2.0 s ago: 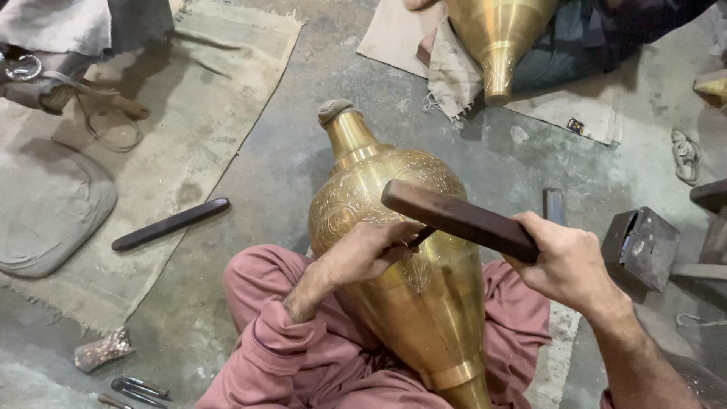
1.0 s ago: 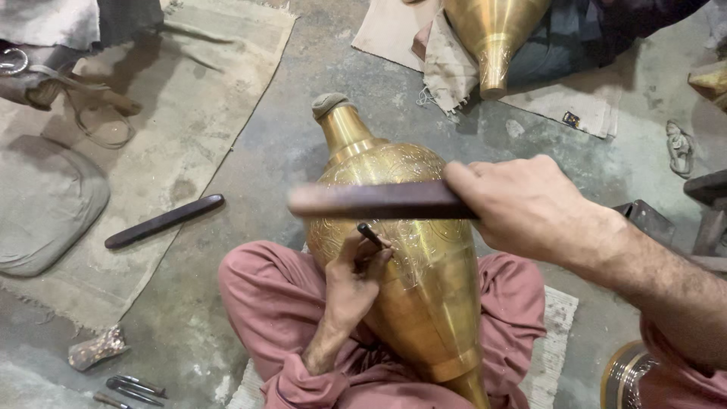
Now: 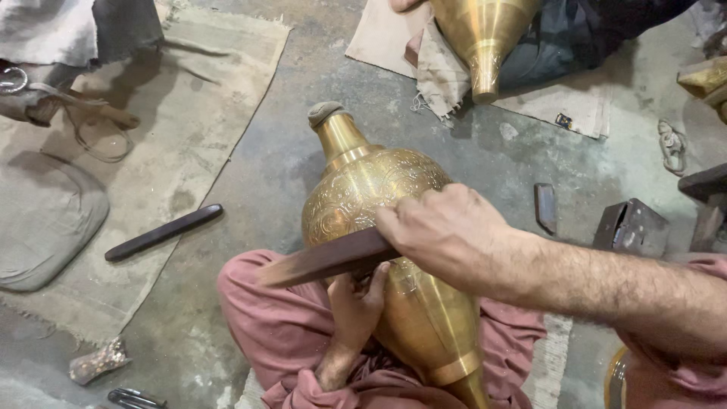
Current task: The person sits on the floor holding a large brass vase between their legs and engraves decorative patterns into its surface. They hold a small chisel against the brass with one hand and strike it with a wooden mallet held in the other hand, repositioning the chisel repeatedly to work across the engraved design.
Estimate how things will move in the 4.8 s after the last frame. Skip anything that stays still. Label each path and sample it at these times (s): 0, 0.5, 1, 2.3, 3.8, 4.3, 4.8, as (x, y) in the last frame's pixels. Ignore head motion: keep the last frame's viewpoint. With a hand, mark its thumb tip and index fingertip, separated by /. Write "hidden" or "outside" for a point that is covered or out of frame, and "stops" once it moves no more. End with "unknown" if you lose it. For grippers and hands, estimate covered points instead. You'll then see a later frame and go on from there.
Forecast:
wooden mallet bar: (341, 253) (389, 186) (335, 224) (399, 188) (436, 212) (493, 223) (479, 211)
small dark chisel: (368, 237) (368, 235) (362, 247) (388, 227) (391, 235) (272, 190) (304, 190)
left hand: (383, 267)/(371, 256) (381, 251)/(369, 224) (382, 255)/(369, 242) (395, 248)/(389, 219) (391, 257)/(398, 236) (276, 186)/(284, 186) (314, 186)/(320, 186)
right hand: (408, 234)/(417, 223) (458, 191)/(450, 169) (412, 198)/(415, 190) (470, 200)/(472, 187) (488, 243)/(493, 221) (475, 244)/(468, 241) (461, 228)/(449, 226)

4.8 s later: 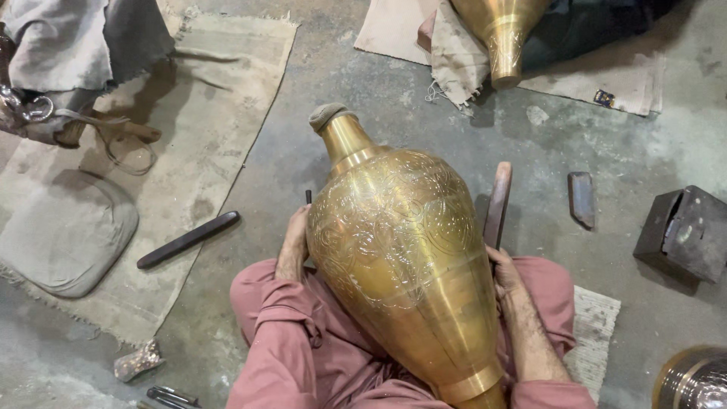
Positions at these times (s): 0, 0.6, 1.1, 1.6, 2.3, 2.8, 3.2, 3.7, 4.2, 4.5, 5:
wooden mallet bar: (496, 214) (490, 211) (483, 212) (536, 226) (484, 229) (469, 157) (463, 185) (455, 175) (458, 172) (480, 135) (463, 129)
small dark chisel: (309, 199) (318, 195) (274, 203) (319, 246) (417, 215) (424, 216) (427, 217) (423, 213) (421, 217) (419, 220) (414, 224)
left hand: (317, 194)/(325, 193) (326, 191)/(344, 190) (278, 191)/(281, 188) (336, 260)/(331, 240) (423, 240)/(419, 209) (425, 241)/(421, 210) (425, 239)/(429, 213) (426, 239)/(422, 211) (424, 243)/(418, 216) (421, 246)/(413, 217) (420, 250)/(411, 218)
right hand: (476, 232)/(463, 230) (474, 239)/(454, 241) (468, 237)/(452, 239) (510, 271)/(516, 262) (521, 255)/(529, 237) (503, 195)/(514, 169) (502, 206)/(509, 181) (497, 194)/(501, 173) (503, 195)/(508, 173) (500, 186)/(503, 154) (489, 187)/(502, 158)

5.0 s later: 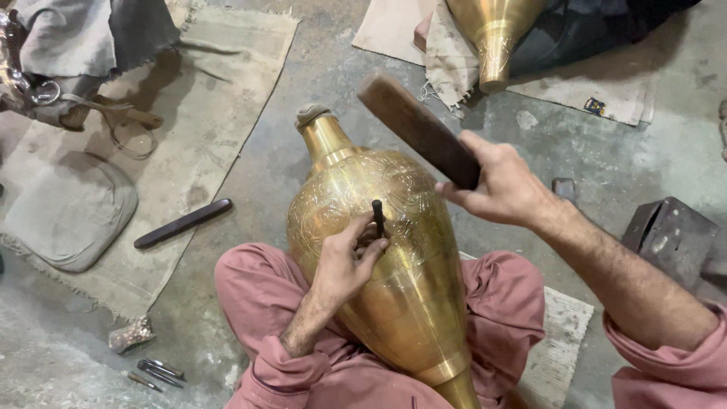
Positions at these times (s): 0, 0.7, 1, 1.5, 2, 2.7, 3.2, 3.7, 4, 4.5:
wooden mallet bar: (421, 132) (395, 149) (404, 146) (398, 173) (404, 203) (412, 208) (411, 218) (411, 220) (413, 218) (407, 233)
small dark chisel: (378, 219) (378, 225) (377, 228) (374, 232) (377, 239) (378, 246) (380, 257) (381, 257) (380, 258) (381, 267)
left hand: (382, 244)/(375, 213) (386, 247)/(376, 219) (384, 251)/(373, 224) (383, 254)/(373, 232) (387, 257)/(375, 236) (387, 262)/(378, 244) (391, 267)/(381, 254) (392, 271)/(381, 256) (390, 273)/(380, 258) (395, 278)/(381, 265)
right hand: (443, 187)/(458, 161) (433, 184)/(443, 162) (436, 199)/(445, 174) (453, 202)/(447, 173) (454, 198)/(439, 183) (466, 198)/(454, 192) (441, 210)/(444, 199) (457, 210)/(444, 199) (468, 218)/(442, 199) (453, 228)/(443, 210)

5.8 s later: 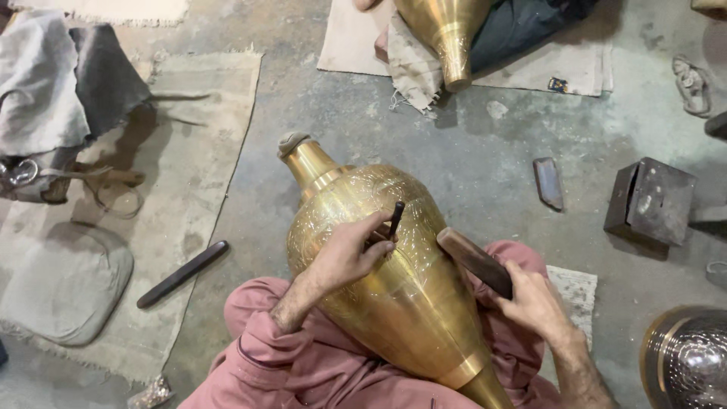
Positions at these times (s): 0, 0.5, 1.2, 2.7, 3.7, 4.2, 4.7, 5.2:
wooden mallet bar: (477, 262) (472, 248) (501, 185) (528, 260) (494, 287) (519, 288) (508, 283) (522, 285)
small dark chisel: (395, 220) (397, 222) (399, 220) (418, 253) (412, 263) stops
left hand: (390, 245)/(397, 217) (392, 246)/(399, 215) (392, 244)/(402, 214) (394, 265)/(425, 245) (383, 270)/(416, 258) (384, 270)/(416, 260) (384, 273)/(413, 264) (381, 274)/(411, 265)
right hand: (500, 296)/(506, 261) (489, 281)/(493, 252) (481, 231)/(491, 210) (486, 265)/(495, 257) (494, 283)/(496, 274) (478, 281)/(488, 277) (475, 277)/(486, 273) (484, 278)/(499, 270)

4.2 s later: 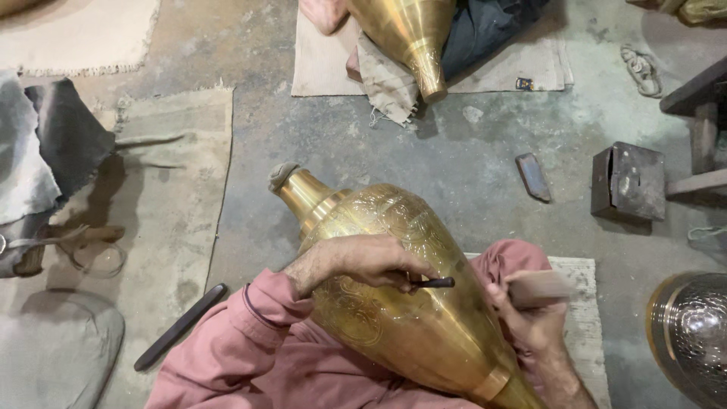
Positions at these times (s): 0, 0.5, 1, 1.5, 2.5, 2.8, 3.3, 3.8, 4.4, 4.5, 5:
wooden mallet bar: (537, 289) (525, 285) (540, 285) (483, 284) (541, 257) (470, 268) (465, 253) (467, 226) (415, 210) (415, 215) (404, 208)
small dark chisel: (434, 283) (435, 288) (432, 288) (425, 286) (417, 280) (407, 280) (402, 277) (389, 274) (370, 272) (367, 276) (361, 281)
left hand: (407, 294)/(437, 278) (406, 296)/(434, 283) (405, 298)/(433, 285) (400, 294)/(427, 284) (396, 292)/(411, 279) (392, 292)/(414, 273) (387, 295)/(405, 269) (381, 296)/(391, 267) (373, 296)/(364, 267) (372, 298)/(362, 269) (369, 301)/(355, 275)
right hand: (496, 288)/(505, 282) (492, 284)/(501, 278) (501, 284)/(514, 273) (487, 290)/(498, 273) (492, 274)/(497, 261) (482, 274)/(490, 253) (481, 260)/(485, 242) (471, 242)/(472, 223) (443, 228)/(440, 206) (441, 222)/(438, 209) (433, 213)/(423, 198)

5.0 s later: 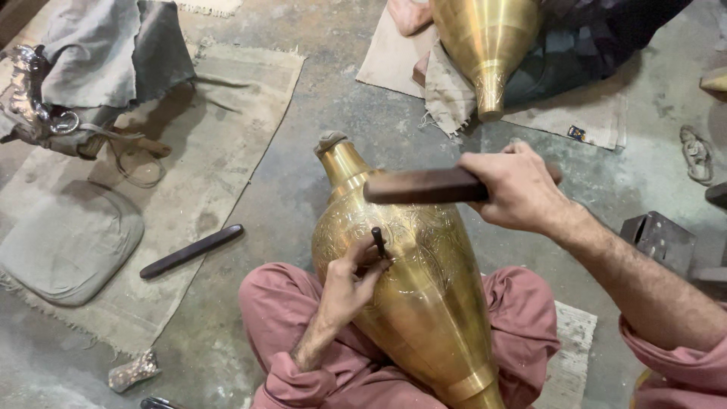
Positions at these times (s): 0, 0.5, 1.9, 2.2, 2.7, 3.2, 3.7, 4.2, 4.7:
wooden mallet bar: (441, 185) (412, 180) (341, 228) (352, 223) (383, 205) (385, 207) (442, 215) (449, 218) (458, 215)
small dark chisel: (379, 243) (369, 247) (360, 272) (362, 274) (365, 267) (372, 259) (389, 253) (401, 254) (401, 253)
left hand: (381, 264)/(376, 236) (380, 266)/(369, 241) (383, 278)/(374, 269) (385, 278)/(374, 270) (384, 277)/(371, 266) (386, 274)/(376, 253) (393, 273)/(390, 243) (397, 274)/(404, 241) (396, 275)/(399, 242)
right hand: (466, 198)/(462, 181) (442, 187)/(440, 175) (382, 217)/(365, 203) (390, 208)/(381, 196) (422, 190)/(408, 174) (418, 200)/(411, 188) (481, 221)/(462, 200) (473, 219)/(466, 207) (479, 222)/(475, 205)

